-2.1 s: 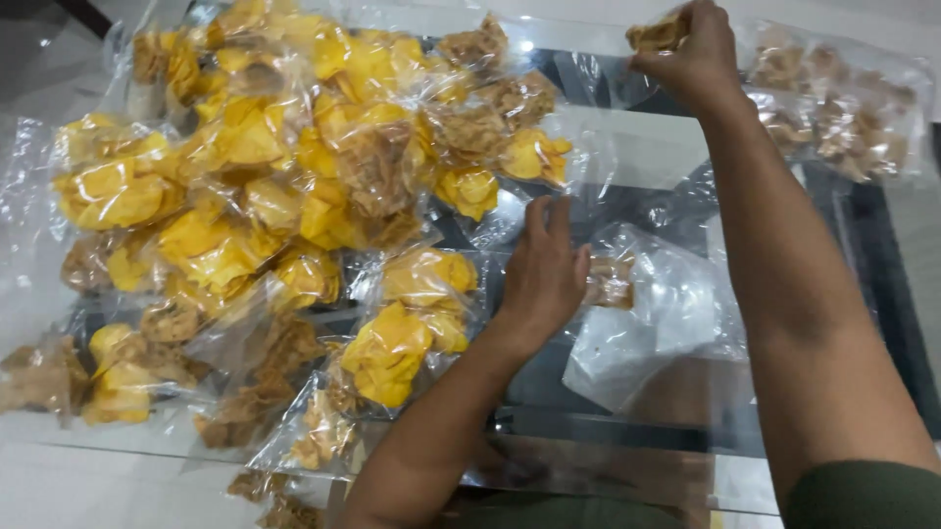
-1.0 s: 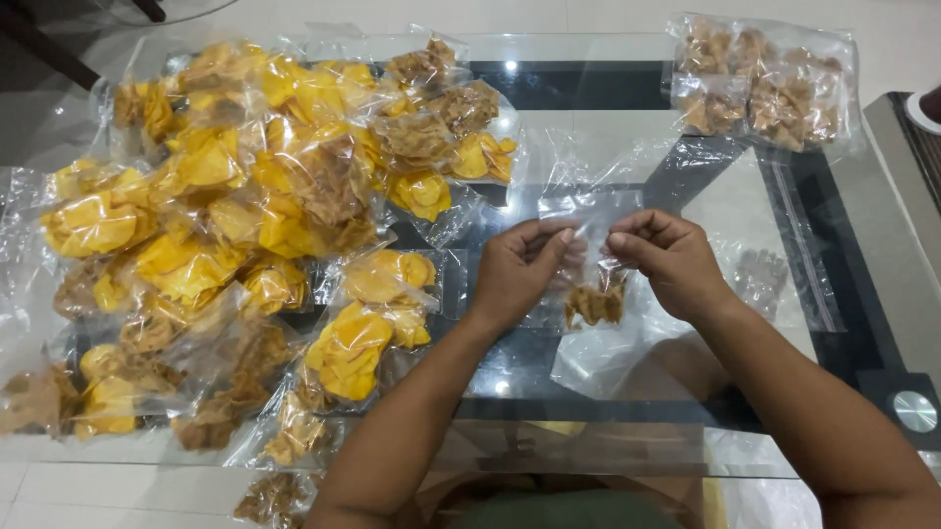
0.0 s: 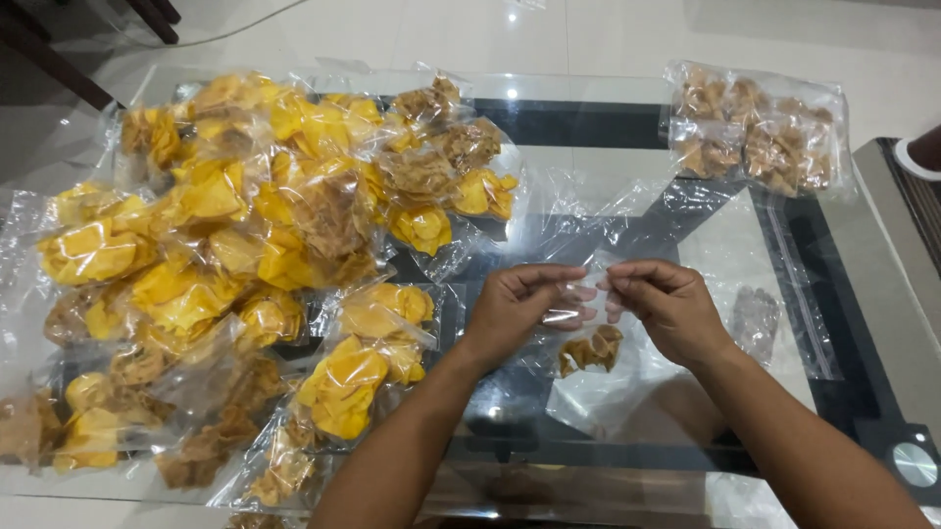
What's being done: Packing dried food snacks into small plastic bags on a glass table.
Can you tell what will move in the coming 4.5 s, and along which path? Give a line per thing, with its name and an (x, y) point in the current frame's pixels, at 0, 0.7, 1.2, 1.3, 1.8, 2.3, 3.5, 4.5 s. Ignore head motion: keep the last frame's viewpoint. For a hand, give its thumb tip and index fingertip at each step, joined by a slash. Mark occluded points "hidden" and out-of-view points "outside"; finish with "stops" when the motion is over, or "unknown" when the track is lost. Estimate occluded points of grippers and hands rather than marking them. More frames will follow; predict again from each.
small clear packet with a few brown chips: (590, 335) (573, 338) (577, 345) (578, 344) (581, 334) (574, 330) (576, 310) (590, 306)
left hand: (566, 290)/(585, 266) (572, 285)/(569, 275) (583, 295)/(580, 267) (581, 297)/(581, 266) (568, 293)/(580, 270) (557, 294)/(577, 272) (561, 282)/(560, 241) (592, 311)/(584, 287)
right hand: (618, 286)/(610, 270) (609, 291)/(597, 279) (602, 298)/(598, 279) (603, 296)/(600, 278) (603, 298)/(601, 269) (601, 297)/(597, 276) (613, 285)/(599, 245) (609, 278)/(614, 265)

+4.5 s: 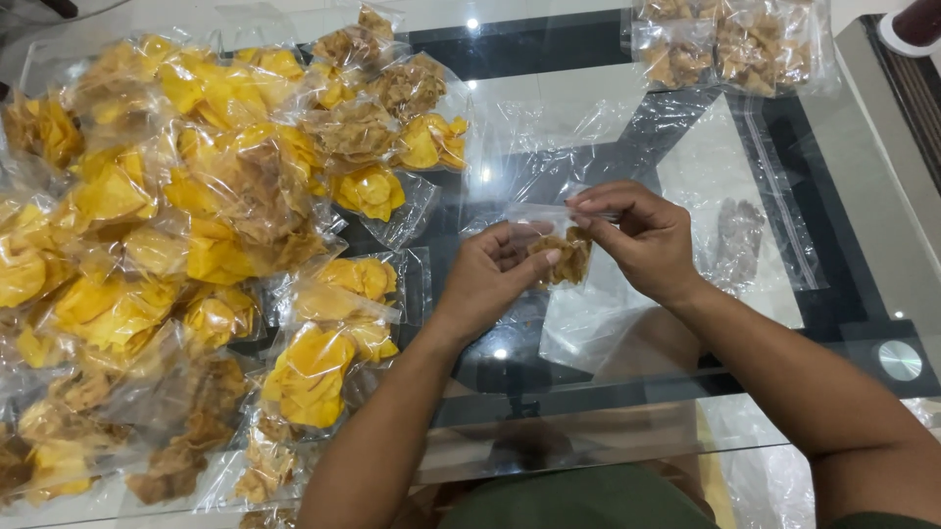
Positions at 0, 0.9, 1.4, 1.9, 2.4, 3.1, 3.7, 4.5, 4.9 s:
small clear packet with a few brown chips: (560, 253) (531, 202) (538, 191) (604, 136) (835, 131) (769, 177) (752, 187) (740, 215) (790, 176)
large clear plastic bag: (644, 209) (644, 209) (644, 209) (644, 209) (644, 209) (644, 209) (644, 209) (612, 233) (620, 236)
left hand: (562, 258)/(553, 232) (528, 227)/(520, 197) (578, 259)/(575, 218) (514, 224)/(495, 188) (513, 226)/(489, 195) (541, 244)/(495, 196) (542, 245)/(500, 199) (689, 254)/(686, 221) (686, 223)/(687, 217)
right hand: (578, 219)/(581, 204) (579, 231)/(564, 211) (577, 220)/(566, 199) (644, 155)/(642, 130) (863, 159)/(885, 149) (803, 204)/(824, 189) (792, 203)/(807, 195) (788, 230)/(778, 215) (836, 198)/(854, 169)

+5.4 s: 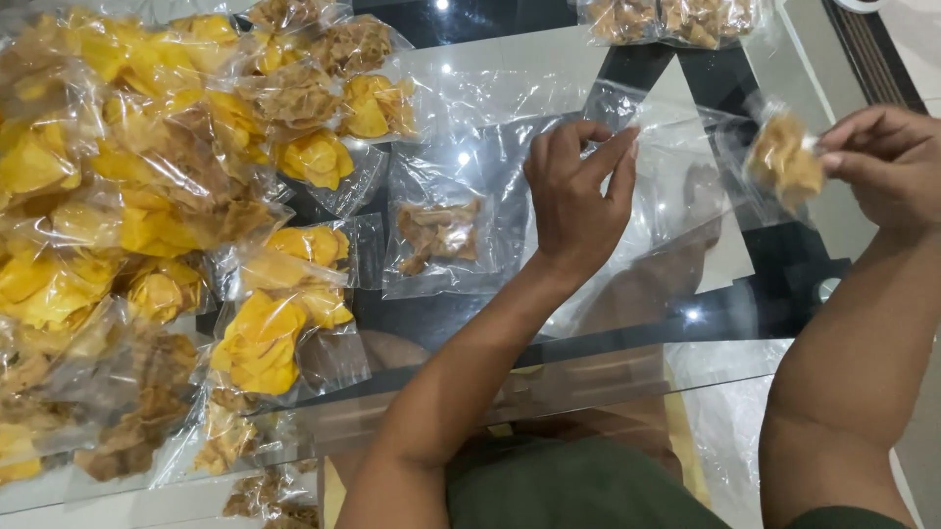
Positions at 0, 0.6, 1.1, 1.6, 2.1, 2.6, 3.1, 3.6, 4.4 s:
small clear packet with a few brown chips: (784, 159) (629, 179) (534, 227) (466, 149) (417, 180) (400, 193) (389, 204) (419, 208) (419, 208)
large clear plastic bag: (573, 184) (563, 195) (556, 210) (574, 194) (569, 186) (565, 190) (556, 195) (570, 210) (586, 183)
left hand: (626, 150)/(637, 132) (686, 214)/(693, 212) (695, 227)/(713, 227) (524, 261)/(471, 188) (477, 273)/(413, 204) (486, 275)/(425, 202) (486, 277)/(428, 199) (491, 277)/(434, 202) (527, 253)/(459, 180)
right hand: (822, 157)/(824, 142) (680, 176)/(667, 163) (627, 204)/(617, 198) (520, 153)/(520, 128) (469, 164)/(467, 156) (470, 177)/(455, 156) (463, 186)/(437, 159) (535, 197)/(523, 123) (799, 119)/(760, 110)

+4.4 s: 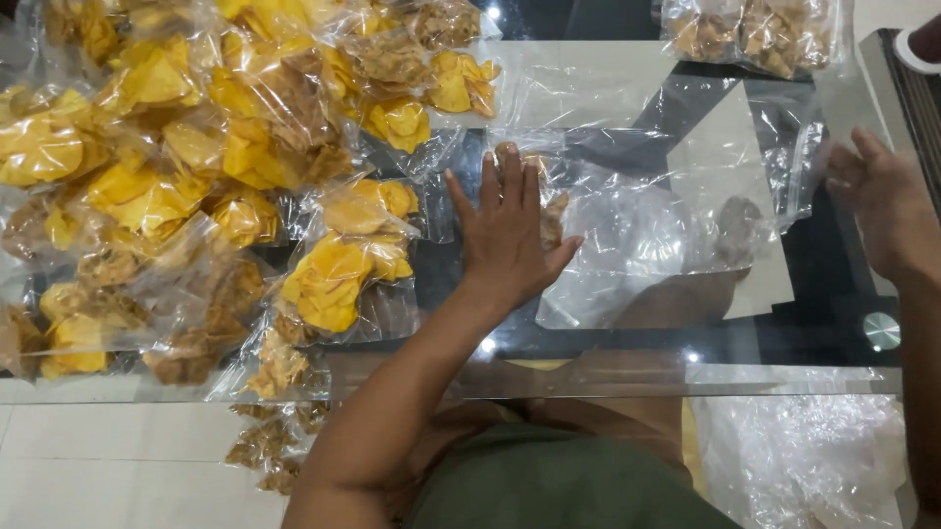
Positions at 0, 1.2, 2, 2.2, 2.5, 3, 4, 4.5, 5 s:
small clear packet full of brown chips: (390, 62) hidden (545, 135) (547, 178) (540, 206) (542, 204) (532, 203) stops
left hand: (583, 236)/(531, 158) (446, 118)/(423, 26) (548, 134)/(542, 118) (548, 165)/(540, 146) (524, 155)/(518, 145) (519, 133)/(521, 136) (510, 145)/(508, 112) (515, 157)/(510, 119) (520, 155)/(513, 147)
right hand: (876, 142)/(831, 134) (790, 188)/(793, 121) (579, 147)/(592, 69) (568, 155)/(576, 102) (565, 145)/(561, 150) (575, 141)/(572, 134) (583, 138)/(572, 122) (574, 157)/(570, 124) (575, 153)/(571, 137)

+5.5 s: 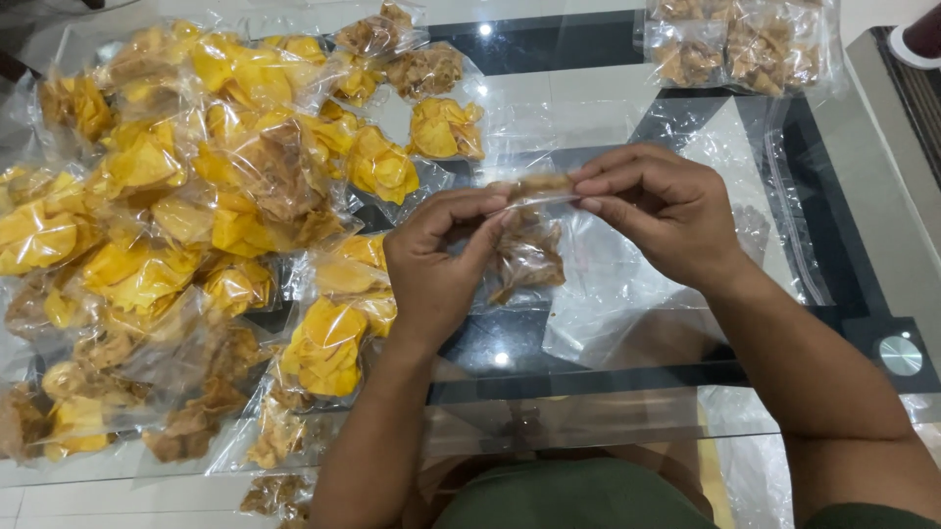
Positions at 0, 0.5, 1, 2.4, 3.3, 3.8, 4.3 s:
small clear packet full of brown chips: (535, 209) (519, 193) (516, 194) (527, 193) (534, 225) (529, 229) (654, 161)
left hand: (516, 214)/(504, 202) (502, 202)/(498, 190) (498, 195)/(495, 189) (500, 196)/(493, 185) (528, 228)/(498, 150) (525, 221)/(498, 168) (545, 225)/(523, 191)
right hand: (582, 200)/(578, 186) (567, 189)/(562, 179) (567, 180)/(569, 180) (564, 178)/(561, 169) (564, 220)/(559, 211) (559, 250)/(555, 233) (689, 180)/(697, 155)

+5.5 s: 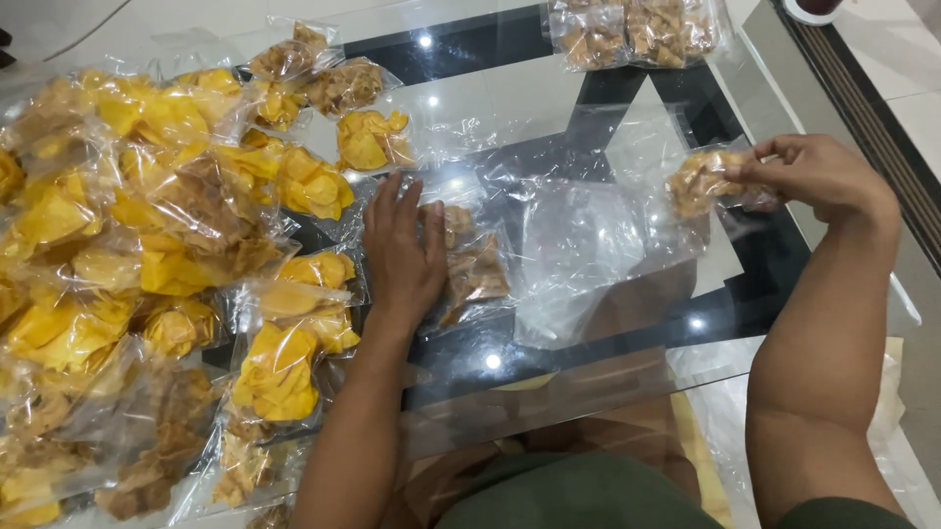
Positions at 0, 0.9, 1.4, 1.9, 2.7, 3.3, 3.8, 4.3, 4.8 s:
small clear packet full of brown chips: (709, 181) (693, 198) (656, 225) (557, 248) (516, 174) (469, 165) (456, 157) (468, 154) (468, 154)
large clear plastic bag: (588, 217) (572, 220) (574, 220) (605, 253) (606, 270) (597, 237) (589, 218) stops
left hand: (435, 208)/(421, 181) (654, 222)/(625, 177) (637, 220)/(648, 188) (682, 291)/(699, 270) (569, 220)/(541, 171) (526, 216)/(483, 168) (518, 203)/(471, 161) (508, 192)/(458, 139) (388, 58)/(371, 52)
right hand: (730, 171)/(747, 170) (724, 185)/(720, 171) (694, 219)/(652, 186) (619, 224)/(602, 239) (538, 196)/(532, 195) (516, 181)/(517, 168) (622, 175)/(621, 143) (714, 109)/outside (538, 285)/(502, 237)

